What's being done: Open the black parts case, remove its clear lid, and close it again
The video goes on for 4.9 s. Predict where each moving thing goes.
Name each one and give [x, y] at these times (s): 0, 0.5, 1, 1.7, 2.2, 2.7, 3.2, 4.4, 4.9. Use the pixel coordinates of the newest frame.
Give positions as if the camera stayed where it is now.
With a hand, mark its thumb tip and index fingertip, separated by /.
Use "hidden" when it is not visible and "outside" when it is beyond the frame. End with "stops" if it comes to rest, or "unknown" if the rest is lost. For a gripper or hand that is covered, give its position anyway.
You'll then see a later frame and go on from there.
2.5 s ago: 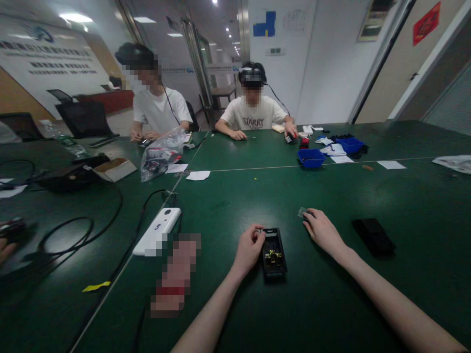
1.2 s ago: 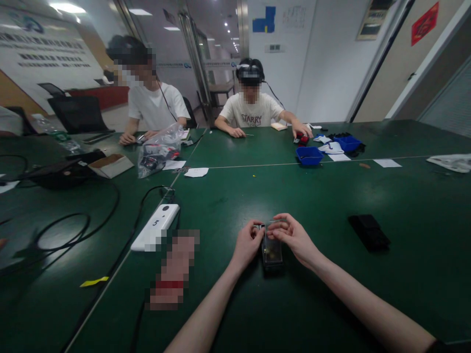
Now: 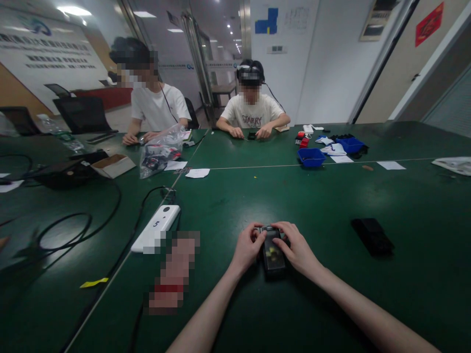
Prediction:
black parts case with yellow parts: [273, 253] [274, 253] [274, 248] [320, 198] [327, 197] stops
black parts case with copper parts: [372, 236] [372, 236] [372, 236] [372, 236] [372, 236] [365, 228] [358, 220] [275, 260] [276, 259]
clear plastic lid: hidden hidden hidden hidden hidden hidden hidden [367, 234] [356, 226]
right hand: [276, 239]/[269, 228] [276, 237]/[274, 223] [274, 238]/[270, 225] [316, 202]/[316, 186] [324, 199]/[315, 188] [345, 215]/[357, 200] [342, 206]/[347, 195] [284, 237]/[277, 238] [346, 219]/[355, 220]

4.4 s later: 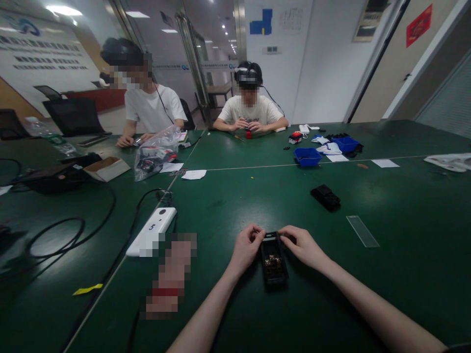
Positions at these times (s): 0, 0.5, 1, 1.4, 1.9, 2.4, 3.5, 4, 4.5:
black parts case with copper parts: [273, 260] [274, 259] [273, 259] [274, 259] [274, 258] [274, 258] [274, 258] [272, 252] [280, 241]
clear plastic lid: [362, 231] [352, 224] [323, 231] [283, 242] [274, 252] [274, 253] [274, 254] [272, 250] [281, 240]
right hand: [281, 237]/[275, 238] [343, 217]/[351, 218] [306, 224]/[304, 225] [279, 227]/[277, 216] [270, 242]/[271, 229] [270, 242]/[270, 228] [273, 244]/[268, 230] [271, 240]/[269, 227] [280, 232]/[278, 215]

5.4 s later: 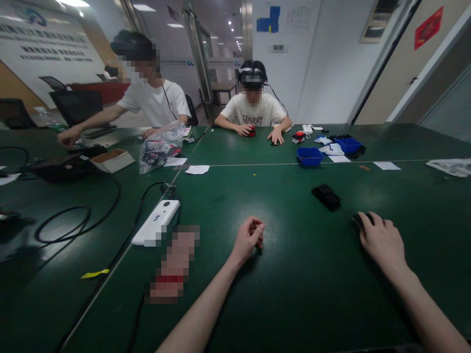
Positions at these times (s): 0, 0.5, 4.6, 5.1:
left hand: [266, 225]/[263, 226] [265, 226]/[263, 227] [248, 236]/[250, 216] [270, 231]/[273, 227]
right hand: [360, 227]/[359, 212] [360, 232]/[355, 214] [344, 239]/[338, 228] [355, 225]/[364, 212]

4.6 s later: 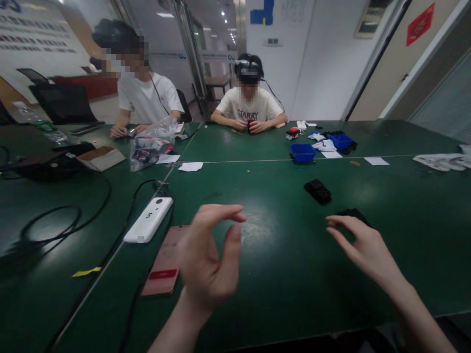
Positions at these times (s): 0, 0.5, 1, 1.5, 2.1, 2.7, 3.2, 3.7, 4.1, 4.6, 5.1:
black parts case with yellow parts: [318, 191] [318, 191] [318, 191] [317, 191] [318, 192] [281, 214] [258, 239] stops
clear plastic lid: hidden hidden hidden hidden hidden [317, 194] [317, 194] [315, 193] [293, 207] [280, 223] [282, 221]
left hand: [237, 229]/[238, 210] [262, 225]/[266, 221] [263, 227]/[265, 225] [263, 229]/[266, 230] [264, 229]/[266, 231] [261, 221]/[263, 214] [251, 216]/[253, 218] [251, 217]/[253, 222] stops
right hand: [332, 230]/[327, 220] [344, 218]/[353, 205] [345, 216]/[353, 206] [318, 195]/[327, 184] [313, 191]/[322, 182] [287, 206]/[281, 209] [265, 230]/[258, 230] [308, 199]/[312, 190] [294, 212]/[291, 203] [281, 224]/[276, 205] [281, 215]/[281, 205]

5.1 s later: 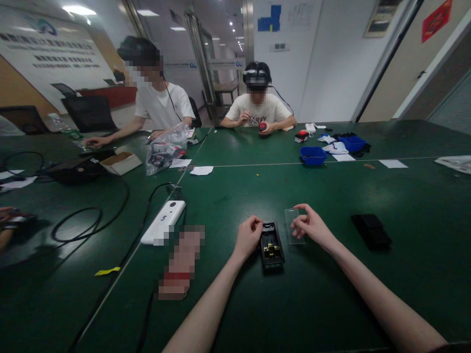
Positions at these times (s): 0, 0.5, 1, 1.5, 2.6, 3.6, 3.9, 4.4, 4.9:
black parts case with yellow parts: [272, 246] [272, 246] [273, 247] [273, 247] [274, 235] [331, 196] stops
clear plastic lid: [295, 227] [272, 241] [272, 241] [273, 242] [275, 234] hidden hidden hidden hidden
right hand: [293, 220]/[293, 210] [273, 238]/[271, 220] [273, 239]/[268, 220] [275, 238]/[268, 221] [274, 234]/[271, 215] [327, 199]/[324, 189] [322, 201]/[320, 191] [355, 211]/[367, 206] [355, 216]/[364, 213]

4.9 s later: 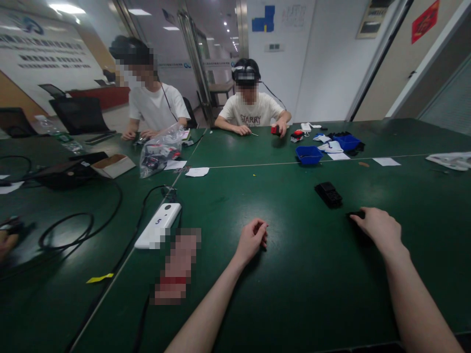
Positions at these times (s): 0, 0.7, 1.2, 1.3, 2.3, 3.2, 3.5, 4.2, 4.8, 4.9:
black parts case with copper parts: [364, 224] [358, 221] [279, 246] [282, 246] [275, 250] stops
clear plastic lid: hidden hidden [363, 228] [363, 228] [358, 225] [323, 235] [310, 239] [276, 242] [275, 245] [277, 245]
right hand: [351, 214]/[359, 211] [345, 208]/[347, 202] [284, 223]/[276, 226] [283, 225]/[277, 228] [334, 204]/[330, 203] [312, 219]/[308, 217] [303, 219]/[297, 223] [274, 229]/[274, 220] [274, 233]/[273, 223] [275, 234]/[272, 224]

